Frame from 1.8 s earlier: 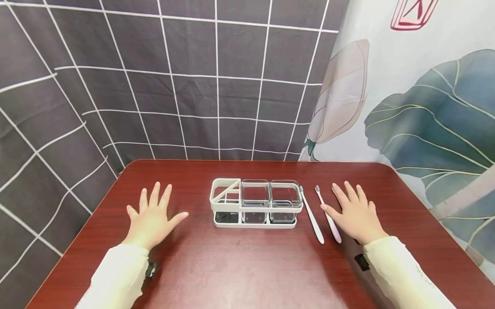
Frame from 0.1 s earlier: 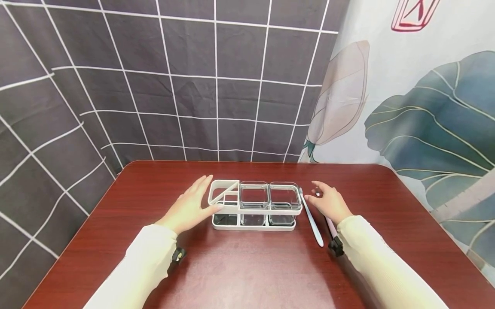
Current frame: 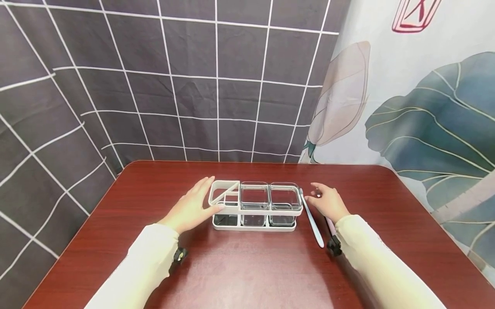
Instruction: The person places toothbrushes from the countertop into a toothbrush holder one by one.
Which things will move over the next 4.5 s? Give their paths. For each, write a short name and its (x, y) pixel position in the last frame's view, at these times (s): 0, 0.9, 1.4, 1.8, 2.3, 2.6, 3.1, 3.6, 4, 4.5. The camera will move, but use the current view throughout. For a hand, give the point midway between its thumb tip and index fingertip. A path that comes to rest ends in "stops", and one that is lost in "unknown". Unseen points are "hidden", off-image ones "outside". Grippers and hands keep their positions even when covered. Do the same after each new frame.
light blue toothbrush: (312, 219) (312, 219) (311, 220) (311, 220) (312, 220) (311, 216) (313, 206) (314, 191) (313, 171) (297, 161)
right hand: (313, 190) (309, 201) (308, 201) (308, 203) (309, 203) (308, 199) (311, 184) (315, 167) (315, 149) (305, 138)

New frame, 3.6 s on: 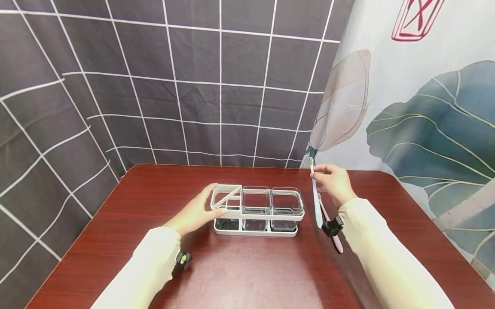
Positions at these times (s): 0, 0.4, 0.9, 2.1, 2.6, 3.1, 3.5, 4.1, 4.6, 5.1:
light blue toothbrush: (316, 195) (314, 175) (299, 165) (258, 163) (247, 165) (237, 172) (234, 181) (232, 193) (230, 197) (230, 198)
right hand: (316, 172) (316, 154) (306, 142) (269, 144) (256, 146) (243, 155) (238, 165) (235, 180) (232, 185) (232, 187)

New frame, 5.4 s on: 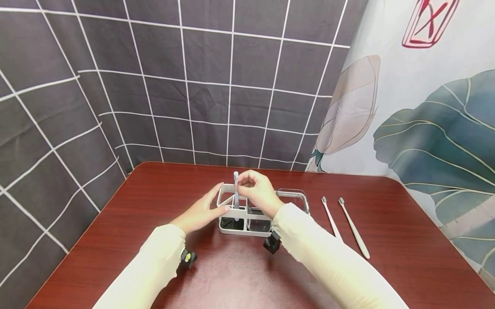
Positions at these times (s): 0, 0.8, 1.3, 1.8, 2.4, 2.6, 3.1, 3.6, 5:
right hand: (239, 187) (241, 184) (261, 181) (288, 178) (319, 178) (322, 180) (328, 188) (331, 195) (333, 208)

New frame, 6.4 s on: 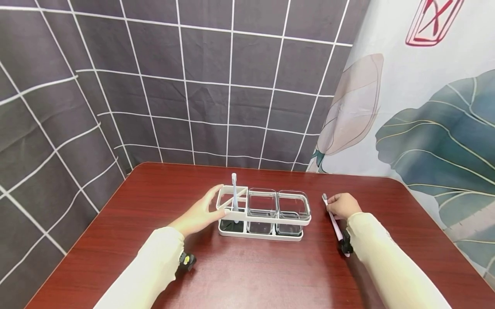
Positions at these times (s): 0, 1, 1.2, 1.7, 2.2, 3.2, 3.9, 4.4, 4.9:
pink toothbrush: (336, 227) (334, 200) (334, 196) (337, 182) (324, 175) (286, 171) (267, 168) (255, 170) (245, 178)
right hand: (332, 208) (337, 176) (338, 172) (347, 158) (337, 151) (298, 149) (281, 150) (264, 154) (250, 164)

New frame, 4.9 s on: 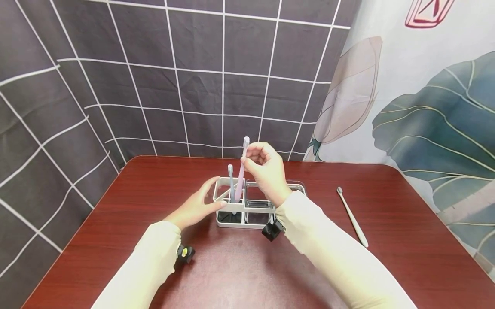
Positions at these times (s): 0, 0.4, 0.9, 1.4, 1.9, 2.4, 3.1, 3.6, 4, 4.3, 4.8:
pink toothbrush: (241, 171) (239, 178) (239, 185) (239, 190) stops
right hand: (247, 156) (242, 164) (243, 173) (244, 180) (242, 181) (241, 179) (261, 178) (292, 174) (310, 174) (322, 176) (334, 179)

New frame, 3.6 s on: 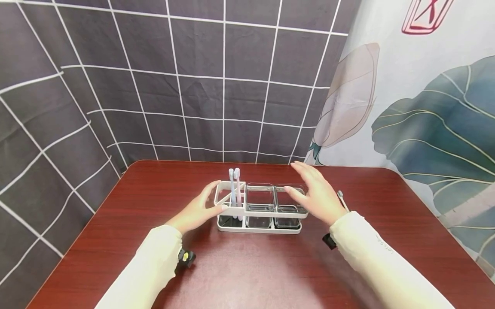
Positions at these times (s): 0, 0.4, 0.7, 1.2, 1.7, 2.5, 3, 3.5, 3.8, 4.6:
right hand: (292, 177) (310, 177) (322, 179) (334, 182) (344, 182) (348, 191) (348, 196) (349, 199) stops

